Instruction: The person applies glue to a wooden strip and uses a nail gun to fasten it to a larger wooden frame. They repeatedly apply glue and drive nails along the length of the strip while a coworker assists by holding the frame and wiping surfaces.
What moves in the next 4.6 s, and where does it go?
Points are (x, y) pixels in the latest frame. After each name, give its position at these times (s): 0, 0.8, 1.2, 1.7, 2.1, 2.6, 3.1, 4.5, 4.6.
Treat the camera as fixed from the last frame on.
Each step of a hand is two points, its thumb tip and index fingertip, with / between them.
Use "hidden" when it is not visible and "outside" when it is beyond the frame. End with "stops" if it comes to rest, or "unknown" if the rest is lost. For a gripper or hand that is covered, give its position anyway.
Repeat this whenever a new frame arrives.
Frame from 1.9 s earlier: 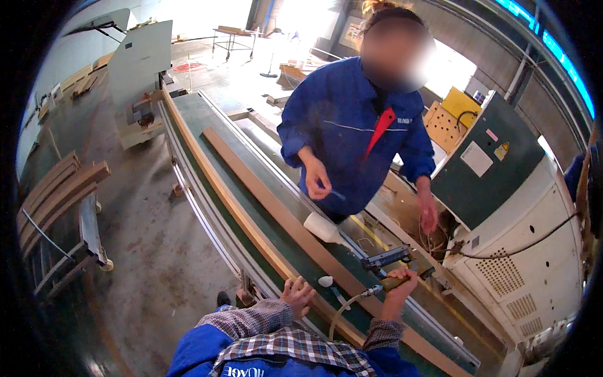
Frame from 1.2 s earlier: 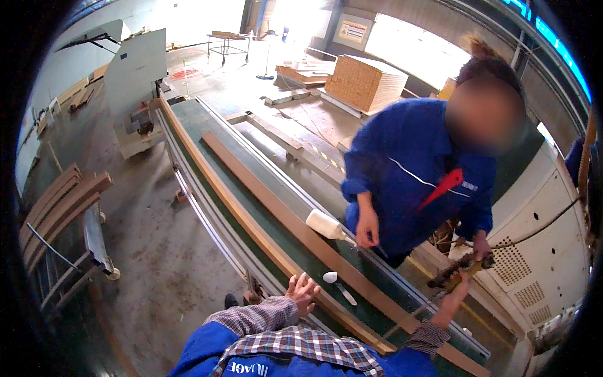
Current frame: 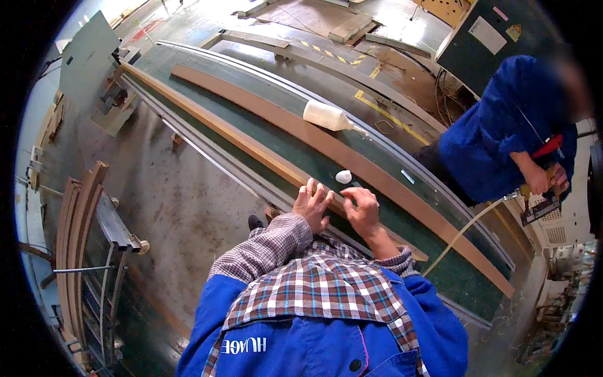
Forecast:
right hand: (347, 199)/(345, 193) (315, 182)/(319, 182) (315, 181)/(320, 181) (327, 183)/(325, 176) (328, 210)/(325, 191) (336, 209)/(332, 193) (389, 210)/(394, 207) (385, 207)/(389, 206) (385, 206)/(388, 206)

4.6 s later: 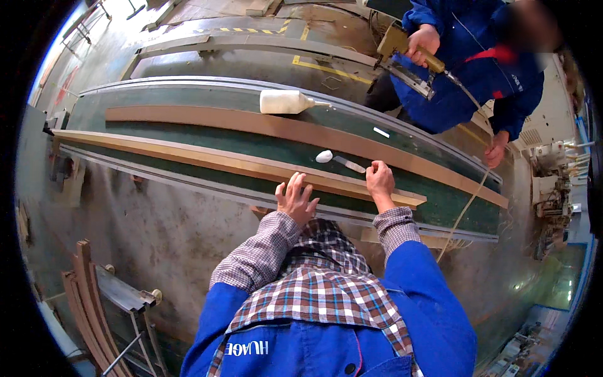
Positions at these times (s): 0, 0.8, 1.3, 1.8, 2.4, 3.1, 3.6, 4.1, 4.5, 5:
yellow pneumatic nail gun: (403, 57) (346, 92) (339, 106) (342, 129) (357, 179) (350, 159) (345, 159) (348, 156) (354, 156) (365, 162)
long wooden piece with light edge: (250, 165) (233, 167) (228, 169) (237, 167) (220, 164) (222, 164) (221, 167) (221, 166) (222, 164) (238, 171)
left hand: (315, 202)/(309, 185) (279, 175)/(266, 162) (309, 183)/(305, 175) (297, 177)/(293, 169) (268, 177)/(262, 171) (265, 162)/(257, 151) (267, 163)/(264, 155) (270, 163)/(266, 155) (270, 161)/(267, 154) (310, 173)/(285, 153)
right hand: (371, 167)/(374, 166) (385, 105)/(388, 94) (370, 112)/(376, 88) (371, 144)/(362, 130) (385, 209)/(375, 195) (342, 183)/(340, 174) (342, 182)/(340, 180) (343, 179)/(342, 179) (352, 180)/(349, 178) (367, 186)/(366, 185)

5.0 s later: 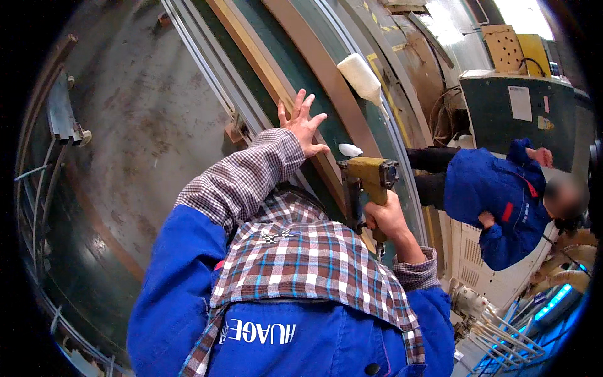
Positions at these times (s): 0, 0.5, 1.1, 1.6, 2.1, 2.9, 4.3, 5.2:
yellow pneumatic nail gun: (367, 184) (364, 183) (366, 181) (364, 181) (362, 175) (360, 171) (349, 217) (353, 213)
long wooden piece with light edge: (283, 92) (284, 95) (284, 93) (285, 92) (285, 91) (285, 90) (286, 98) (288, 105)
left hand: (327, 152)/(323, 117) (327, 153)/(326, 124) (326, 153)/(326, 124) (327, 153)/(327, 125) (329, 153)/(328, 125) (324, 145)/(325, 120) (317, 144)/(326, 141) (306, 168)/(320, 157)
right hand: (367, 206)/(367, 205) (365, 204)/(362, 199) (368, 205)/(365, 197) (366, 203)/(360, 191) (365, 197)/(362, 188) (363, 191)/(359, 183) (337, 239)/(345, 227) (343, 232)/(349, 223)

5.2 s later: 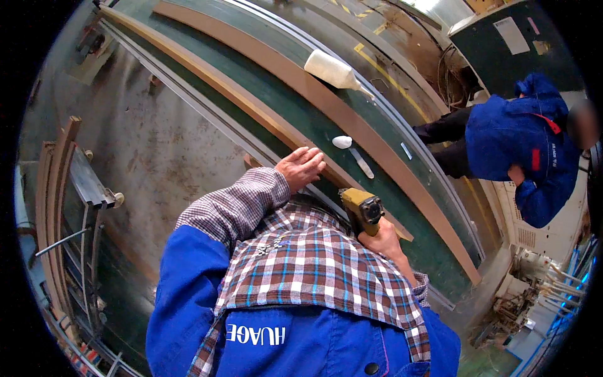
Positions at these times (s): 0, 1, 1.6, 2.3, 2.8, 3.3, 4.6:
yellow pneumatic nail gun: (363, 209) (417, 185) (426, 195) stops
small white glue bottle: (342, 142) (342, 142) (342, 142) (356, 146) (351, 180) (350, 176) (346, 155)
left hand: (310, 176)/(320, 161) (312, 186)/(314, 158) (320, 187)/(325, 160) (319, 177)/(319, 165) (320, 177)/(314, 168) (320, 174)/(315, 166) (318, 170)/(312, 165)
right hand: (361, 232)/(366, 220) (405, 196)/(422, 181) (390, 187)/(407, 174) (351, 149)/(358, 144) (349, 186)/(353, 181) (348, 181)/(352, 175) (343, 162)/(346, 154)

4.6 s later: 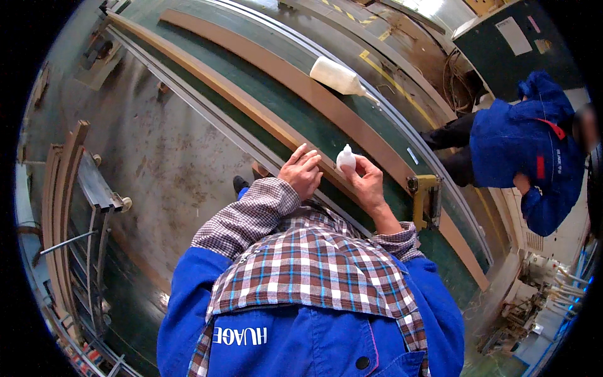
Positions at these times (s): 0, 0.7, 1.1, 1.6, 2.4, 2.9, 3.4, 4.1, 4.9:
small white glue bottle: (346, 159) (342, 167) (340, 167) (344, 164) (344, 152) (332, 171) (317, 173) (318, 175) (358, 167)
long wooden piece with light edge: (273, 124) (271, 124) (249, 109) (265, 115) (270, 116) (270, 116) (270, 116) (270, 116) (260, 108)
left hand: (320, 175)/(314, 170) (320, 173)/(315, 169) (314, 175)/(311, 172) (323, 176)/(319, 170) (325, 179)/(318, 168) (308, 169)/(300, 170) (300, 167)/(293, 172) (299, 168)/(293, 170) (292, 136)/(300, 119)
right hand: (343, 167)/(346, 159) (341, 170)/(343, 163) (342, 171)/(343, 163) (343, 168)/(346, 160) (346, 162)/(350, 152) (335, 177)/(341, 171) (321, 173)/(320, 181) (323, 175)/(320, 181) (359, 168)/(355, 172)

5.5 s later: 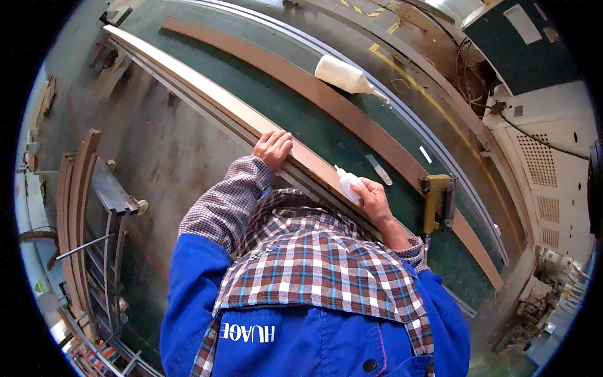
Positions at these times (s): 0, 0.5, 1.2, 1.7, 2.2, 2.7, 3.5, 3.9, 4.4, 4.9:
small white glue bottle: (350, 185) (330, 190) (320, 191) (320, 187) (326, 191) (328, 194) (333, 195) (329, 191) (319, 185) (317, 183)
long wooden piece with light edge: (259, 124) (246, 130) stops
left hand: (288, 148)/(289, 141) (278, 158)/(280, 151) (279, 161)/(280, 155) (281, 160)/(283, 152) (280, 159)/(283, 153) (279, 161)/(282, 154) (279, 160)/(283, 151) stops
right hand: (352, 184)/(347, 187) (331, 190)/(329, 191) (319, 192)/(322, 190) (318, 188)/(326, 182) (326, 193)/(330, 188) (330, 196)/(332, 190) (334, 198)/(337, 193) (329, 194)/(334, 189) (320, 188)/(323, 181) (317, 186)/(323, 181)

